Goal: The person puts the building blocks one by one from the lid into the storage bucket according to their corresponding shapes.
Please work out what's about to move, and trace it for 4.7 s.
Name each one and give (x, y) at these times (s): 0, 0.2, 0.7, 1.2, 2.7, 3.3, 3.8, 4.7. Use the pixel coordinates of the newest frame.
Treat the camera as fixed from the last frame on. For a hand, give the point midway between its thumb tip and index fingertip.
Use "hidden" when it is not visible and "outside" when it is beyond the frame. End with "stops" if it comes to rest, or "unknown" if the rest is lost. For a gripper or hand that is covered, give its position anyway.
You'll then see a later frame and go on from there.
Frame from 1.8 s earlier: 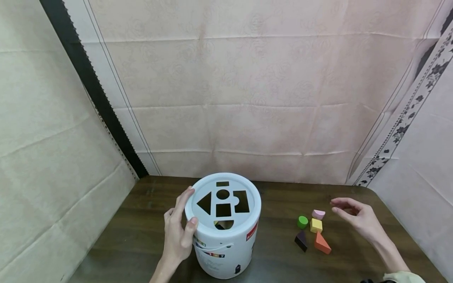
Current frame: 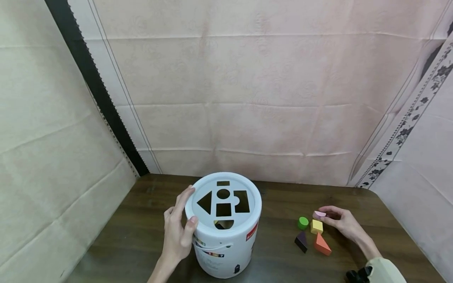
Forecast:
pink half-circle block: (319, 215) (319, 215) (320, 215) (320, 212) (303, 199) (295, 199) (287, 200) (269, 205)
right hand: (319, 214) (318, 215) (317, 214) (318, 209) (301, 198) (292, 198) (285, 198) (266, 205)

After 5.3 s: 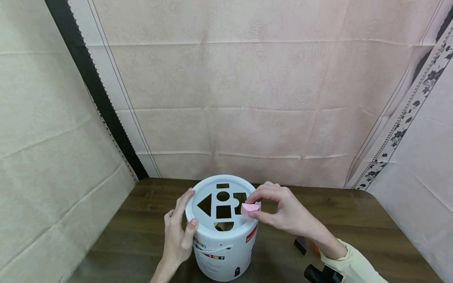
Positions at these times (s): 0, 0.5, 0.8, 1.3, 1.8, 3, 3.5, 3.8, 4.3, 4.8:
pink half-circle block: (250, 210) (239, 216) (231, 218) (225, 221) hidden hidden hidden hidden hidden hidden
right hand: (248, 212) (235, 216) (228, 218) (220, 223) (221, 218) (323, 213) (326, 223) (325, 225) (321, 227) (319, 228)

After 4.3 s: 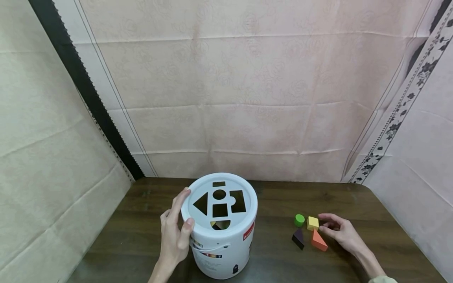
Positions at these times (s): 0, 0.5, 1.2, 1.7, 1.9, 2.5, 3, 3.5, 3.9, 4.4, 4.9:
yellow cube block: (313, 223) (313, 223) (313, 223) (313, 218) (312, 214) (306, 208) (300, 204) (291, 198) (284, 194) (275, 192) (261, 191)
right hand: (318, 222) (316, 223) (316, 223) (316, 217) (315, 214) (309, 207) (304, 203) (295, 198) (289, 194) (279, 191) (266, 191)

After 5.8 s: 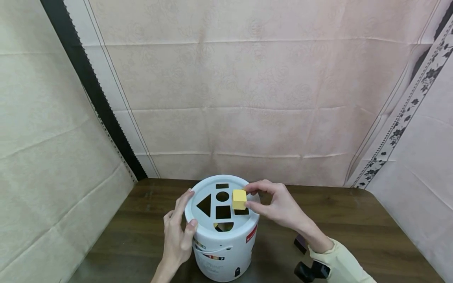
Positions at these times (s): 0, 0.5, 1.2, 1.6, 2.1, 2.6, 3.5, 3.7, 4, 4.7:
yellow cube block: (239, 200) (229, 204) hidden hidden hidden hidden hidden hidden hidden hidden
right hand: (244, 199) (233, 203) (231, 200) (257, 185) (293, 189) (312, 210) (324, 237) (324, 238) (323, 239) (321, 240)

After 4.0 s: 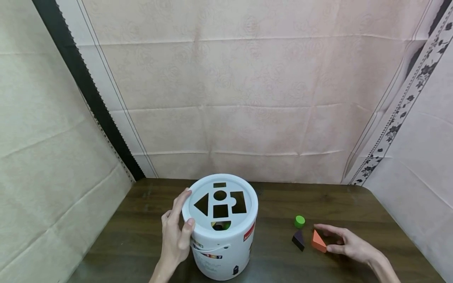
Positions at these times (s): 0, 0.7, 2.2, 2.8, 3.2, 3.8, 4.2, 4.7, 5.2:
orange triangular block: (318, 242) (317, 242) (311, 228) (304, 219) (296, 210) (283, 198) (273, 194) (250, 192) (236, 193)
right hand: (320, 236) (318, 237) (315, 224) (308, 215) (301, 206) (288, 196) (279, 192) (256, 190) (242, 191)

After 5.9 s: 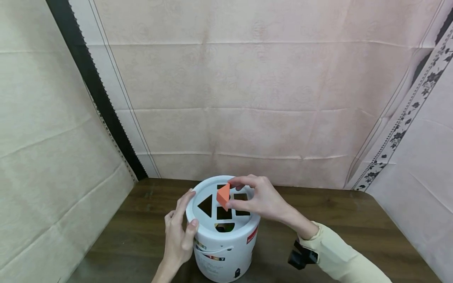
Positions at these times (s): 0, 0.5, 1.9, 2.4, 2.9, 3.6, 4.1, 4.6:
orange triangular block: (224, 197) (216, 198) (205, 203) (225, 227) stops
right hand: (227, 195) (218, 196) (207, 201) (239, 179) (283, 185) (312, 208) (312, 218) (309, 222)

